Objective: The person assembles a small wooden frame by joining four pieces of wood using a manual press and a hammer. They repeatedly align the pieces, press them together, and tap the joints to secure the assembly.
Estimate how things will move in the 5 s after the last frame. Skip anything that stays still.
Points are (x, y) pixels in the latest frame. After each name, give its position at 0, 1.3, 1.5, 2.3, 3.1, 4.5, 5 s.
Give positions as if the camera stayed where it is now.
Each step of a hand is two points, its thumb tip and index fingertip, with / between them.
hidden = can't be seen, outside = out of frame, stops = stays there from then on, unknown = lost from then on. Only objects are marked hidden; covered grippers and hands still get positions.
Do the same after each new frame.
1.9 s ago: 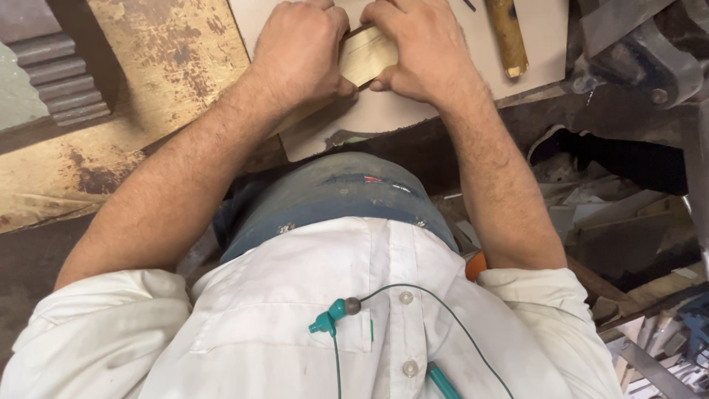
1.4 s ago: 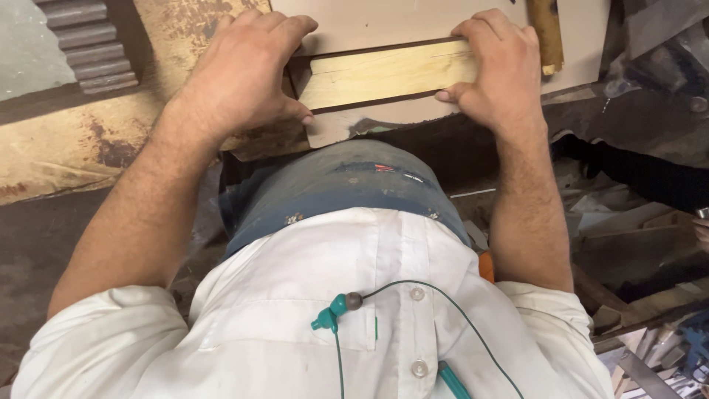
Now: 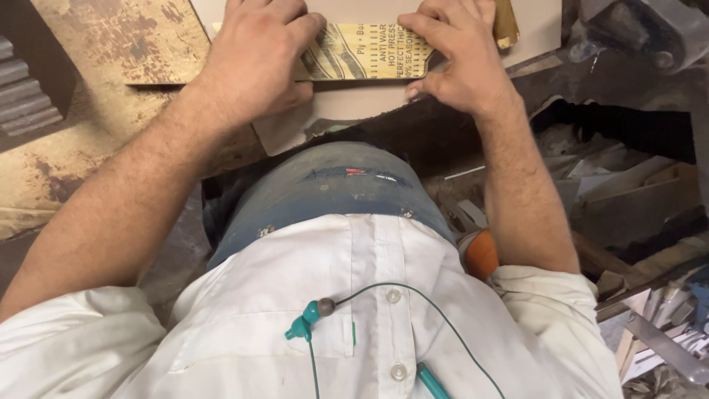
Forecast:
printed plywood piece: (352, 51) (334, 74) (334, 71) (360, 83) stops
bent steel strip: (301, 83) (291, 111) (290, 110) outside outside outside outside
metal press lever: hidden hidden hidden (708, 182) (651, 192) (646, 209) (651, 208)
left hand: (305, 87)/(314, 20) (251, 120)/(265, 100) (254, 114)/(266, 98) outside outside outside outside
right hand: (408, 99)/(410, 20) (443, 97)/(435, 52) (435, 96)/(433, 52) (584, 134)/(670, 101) (590, 193)/(608, 187) (595, 215)/(610, 198) (592, 209)/(607, 195)

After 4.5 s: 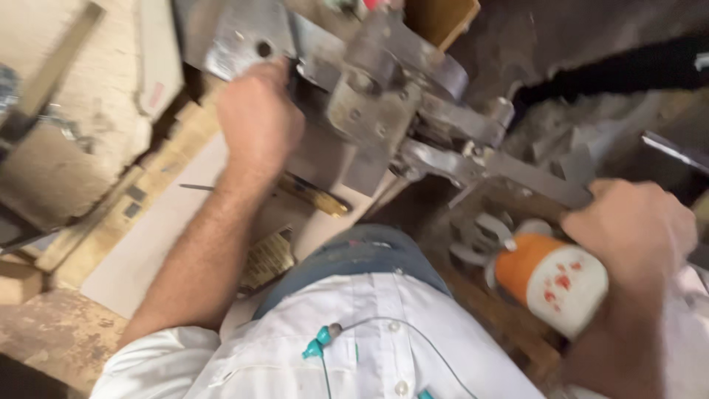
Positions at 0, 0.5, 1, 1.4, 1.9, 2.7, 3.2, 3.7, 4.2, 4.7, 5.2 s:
printed plywood piece: (261, 264) (261, 264) (261, 264) (261, 264) (261, 264) (248, 233) (256, 236) (240, 266) (212, 314) (286, 290) (282, 369)
bent steel strip: (291, 72) (296, 71) (299, 76) (296, 85) (143, 275) (273, 224) (225, 180) (278, 204) (280, 202) (233, 231) (259, 81)
metal press lever: (604, 208) (605, 207) (599, 200) (596, 193) (570, 191) (570, 191) (570, 191) (570, 191) (570, 191) (570, 191) (577, 175)
left hand: (279, 89)/(287, 72) (280, 91)/(286, 81) (276, 97)/(293, 78) (263, 112)/(290, 101) (207, 305)/(225, 290) (243, 222)/(201, 204) (246, 194)/(227, 169) (221, 182)/(229, 169) (218, 176)/(241, 172) (240, 174)/(232, 158) (247, 101)/(254, 85)
right hand: (572, 220)/(585, 191) (564, 217)/(578, 192) (555, 204)/(571, 189) (540, 193)/(566, 162) (383, 240)/(369, 214) (351, 207)/(320, 178) (348, 224)/(329, 177) (334, 239)/(329, 181) (325, 245)/(326, 181) (333, 227)/(328, 182) (524, 170)/(549, 153)

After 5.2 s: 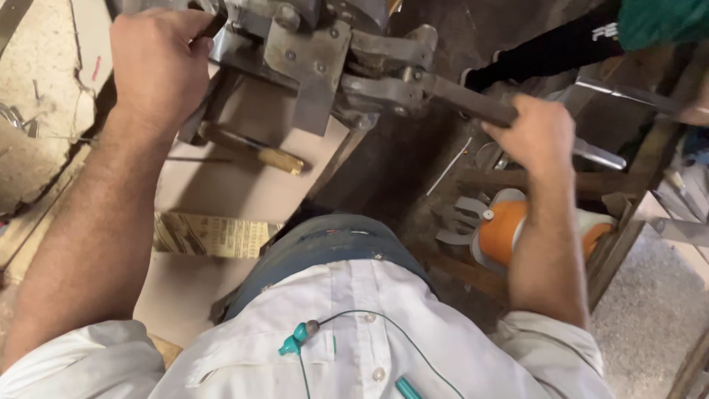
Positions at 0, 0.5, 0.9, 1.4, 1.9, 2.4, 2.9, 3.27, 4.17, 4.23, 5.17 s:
printed plywood piece: (211, 235) (211, 235) (211, 235) (211, 235) (211, 235) (211, 235) (211, 235) (211, 235) (238, 165) (241, 166) (225, 155)
bent steel strip: (214, 24) (251, 61) (249, 54) (224, 129) (14, 28) (10, 40) (93, 167) (117, 180) (173, 202) (178, 198) (239, 151)
metal press lever: (521, 120) (565, 171) (570, 167) (557, 168) (568, 170) (570, 164) (562, 176) (537, 163) (450, 120) stops
left hand: (202, 46)/(208, 27) (237, 73)/(247, 59) (238, 74)/(248, 62) (225, 72)/(241, 62) (210, 66)/(232, 57) (192, 65)/(219, 53) (229, 85)/(240, 77) (222, 81)/(240, 67) (124, 150)/(127, 155) (133, 144)/(136, 152) unknown
right hand: (479, 133)/(500, 117) (540, 183)/(552, 164) (548, 188)/(557, 173) (529, 184)/(543, 167) (539, 187)/(550, 170) (527, 180)/(541, 164) (517, 183)/(539, 172) (501, 175)/(521, 162) (309, 181)/(319, 141) (307, 182)/(320, 137) (267, 204)/(279, 125)

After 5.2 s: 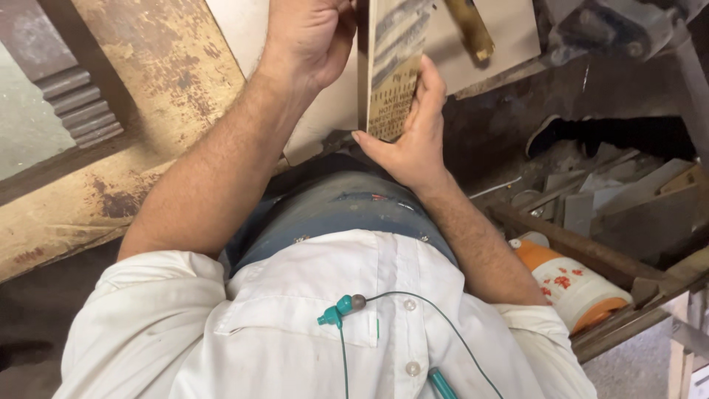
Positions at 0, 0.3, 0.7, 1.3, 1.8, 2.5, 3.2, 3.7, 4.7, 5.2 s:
printed plywood piece: (397, 55) (399, 52) (389, 37) (354, 102) stops
bent steel strip: (362, 67) (365, 67) (346, 58) (446, 102) outside outside outside outside outside outside
metal press lever: (697, 111) (697, 111) (697, 111) (697, 111) (660, 207) (657, 233) (657, 233) (648, 240) (685, 208) outside
right hand: (356, 135)/(420, 59) (363, 144)/(422, 67) (404, 84)/(421, 50) (516, 68)/(513, 71) (582, 193)/(642, 169) (612, 225)/(638, 227) (609, 232)/(629, 230) (600, 235)/(629, 230) (614, 198)/(650, 186) (517, 66)/(509, 51)

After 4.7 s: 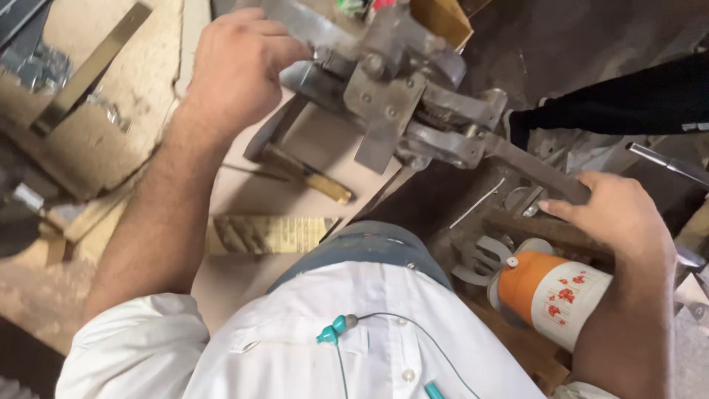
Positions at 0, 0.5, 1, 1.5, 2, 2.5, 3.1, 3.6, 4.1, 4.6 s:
printed plywood piece: (261, 235) (261, 235) (266, 142) (351, 122) (304, 132) (304, 133) (299, 139) (315, 158) (289, 182) (289, 182)
bent steel strip: (314, 53) (453, 91) (261, 160) (275, 159) (297, 143) (295, 132) (280, 128) (326, 61) (208, 9) (213, 39)
metal press lever: (593, 199) (507, 163) (507, 163) (507, 163) (507, 163) (507, 163) (507, 163) (507, 163) (608, 145) (620, 164)
left hand: (274, 76)/(300, 66) (282, 178)/(296, 169) (233, 135)/(238, 135) (234, 101)/(242, 107) (273, 85)/(278, 88) (264, 100)/(275, 78) (261, 110)/(260, 92) (311, 83)/(313, 50) (296, 4)/outside (309, 29)/(320, 22)
right hand: (546, 201)/(572, 180) (389, 160)/(378, 154) (304, 167)/(303, 126) (359, 153)/(383, 109) (313, 204)/(339, 103) (327, 200)/(351, 115) (331, 206)/(356, 113) (359, 169)/(349, 129) (573, 161)/(604, 152) (584, 190)/(610, 182)

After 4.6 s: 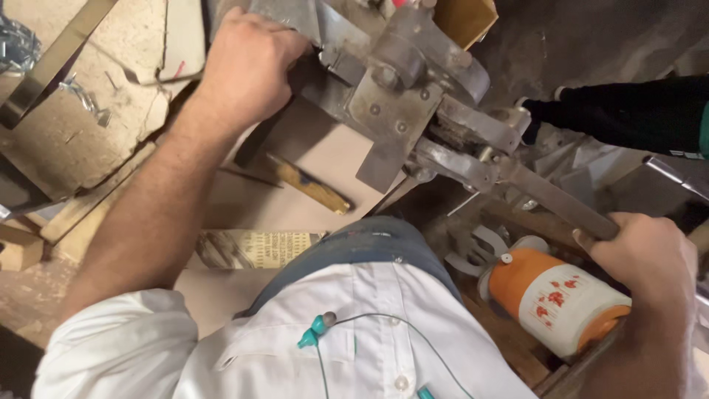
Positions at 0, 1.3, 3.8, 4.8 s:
printed plywood piece: (250, 248) (250, 248) (294, 155) (332, 157)
bent steel strip: (166, 80) (135, 121) (276, 169) (310, 121)
metal press lever: (609, 231) (607, 218) (443, 303) (443, 303)
left hand: (278, 62)/(290, 55) (286, 72)/(291, 63) (234, 100)/(238, 105) (275, 189)/(305, 131)
right hand: (573, 233)/(601, 224) (565, 226)/(588, 202) (298, 225)/(326, 138) (308, 212)/(325, 149)

